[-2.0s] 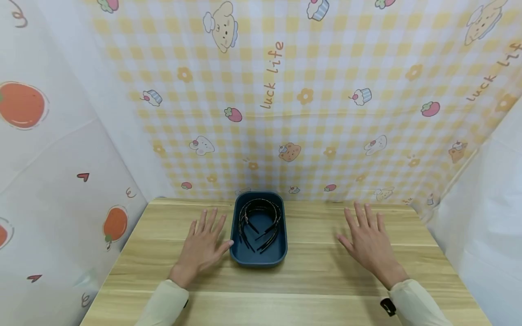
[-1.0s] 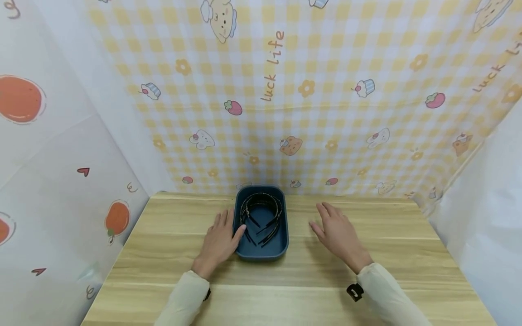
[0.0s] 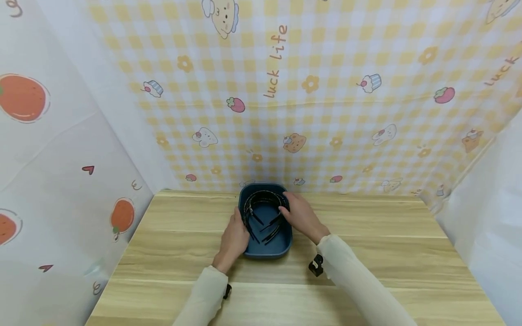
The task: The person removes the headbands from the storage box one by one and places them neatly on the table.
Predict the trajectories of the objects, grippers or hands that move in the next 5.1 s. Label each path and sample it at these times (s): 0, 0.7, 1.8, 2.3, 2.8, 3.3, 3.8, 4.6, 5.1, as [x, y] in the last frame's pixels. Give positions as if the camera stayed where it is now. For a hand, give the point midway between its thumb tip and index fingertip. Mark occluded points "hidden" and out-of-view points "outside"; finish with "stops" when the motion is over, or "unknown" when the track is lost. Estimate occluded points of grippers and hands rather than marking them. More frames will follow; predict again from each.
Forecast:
thin black headband: [265, 207] [265, 207] [265, 205] [264, 206] [266, 204] [273, 201] [286, 200] [298, 203] [304, 204]
right hand: [279, 200] [270, 199] [272, 198] [272, 200] [277, 196] [287, 195] [299, 194] [311, 195] [318, 197]

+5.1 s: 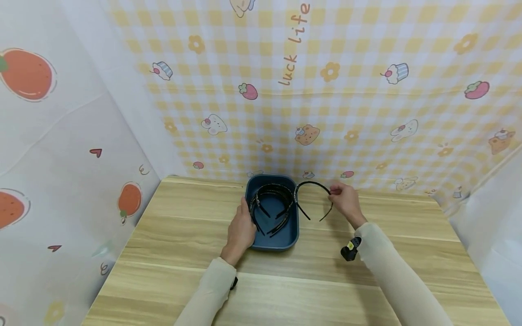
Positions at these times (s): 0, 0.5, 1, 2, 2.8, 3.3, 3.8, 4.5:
thin black headband: [314, 199] [318, 202] [318, 209] stops
right hand: [328, 193] [333, 197] [332, 203] [315, 194] [282, 201] [279, 202] [277, 199] [275, 198]

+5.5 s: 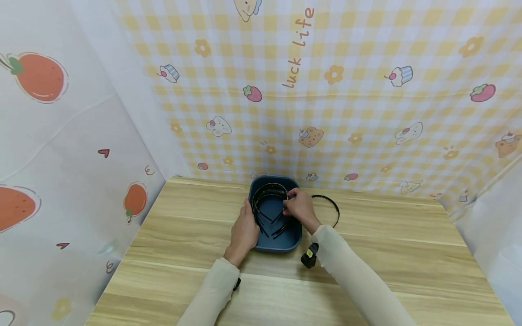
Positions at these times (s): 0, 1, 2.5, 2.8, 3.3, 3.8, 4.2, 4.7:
black toothed headband: [271, 201] [279, 197] [308, 195] [314, 196] [325, 198] [334, 201] [342, 204] [349, 206]
right hand: [282, 199] [294, 195] [323, 196] [329, 197] [341, 199] [351, 202] [358, 205] [365, 207]

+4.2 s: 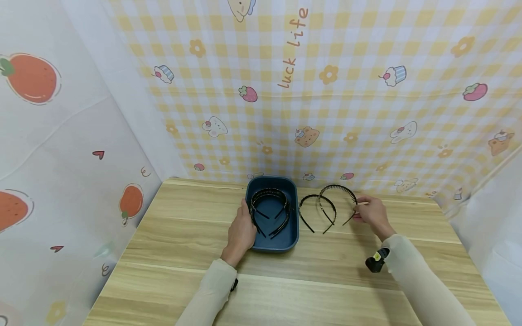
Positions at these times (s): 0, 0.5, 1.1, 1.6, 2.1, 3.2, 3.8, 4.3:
black toothed headband: [338, 203] [345, 205] [351, 208] [355, 212] stops
right hand: [354, 204] [361, 206] [369, 210] [372, 213] [373, 215] [374, 214] [359, 204] [332, 198]

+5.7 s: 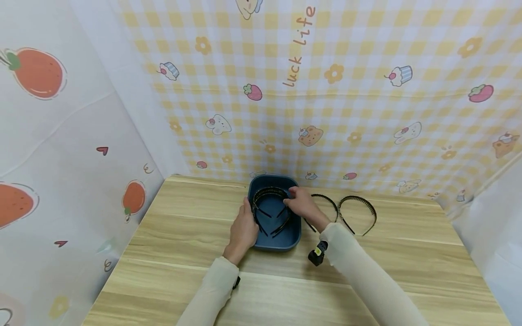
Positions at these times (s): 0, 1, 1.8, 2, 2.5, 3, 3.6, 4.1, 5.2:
black toothed headband: [272, 202] [272, 202] [269, 203] [269, 203] [269, 203] [271, 201] [288, 204] [301, 212] [323, 232]
right hand: [284, 194] [276, 195] [277, 197] [278, 198] [280, 197] [284, 197] [304, 201] [316, 209] [340, 232]

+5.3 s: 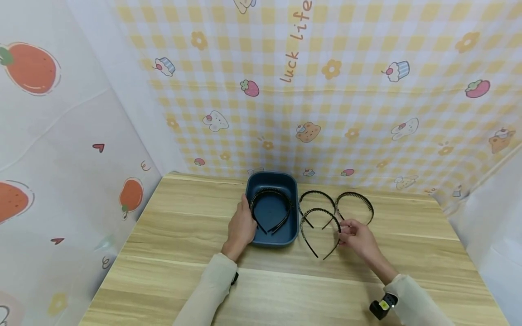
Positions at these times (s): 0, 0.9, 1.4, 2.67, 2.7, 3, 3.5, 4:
black toothed headband: [321, 232] [318, 250] [319, 253] stops
right hand: [338, 231] [336, 247] [336, 250] [340, 253] [340, 253] [341, 251] [326, 230] [291, 212]

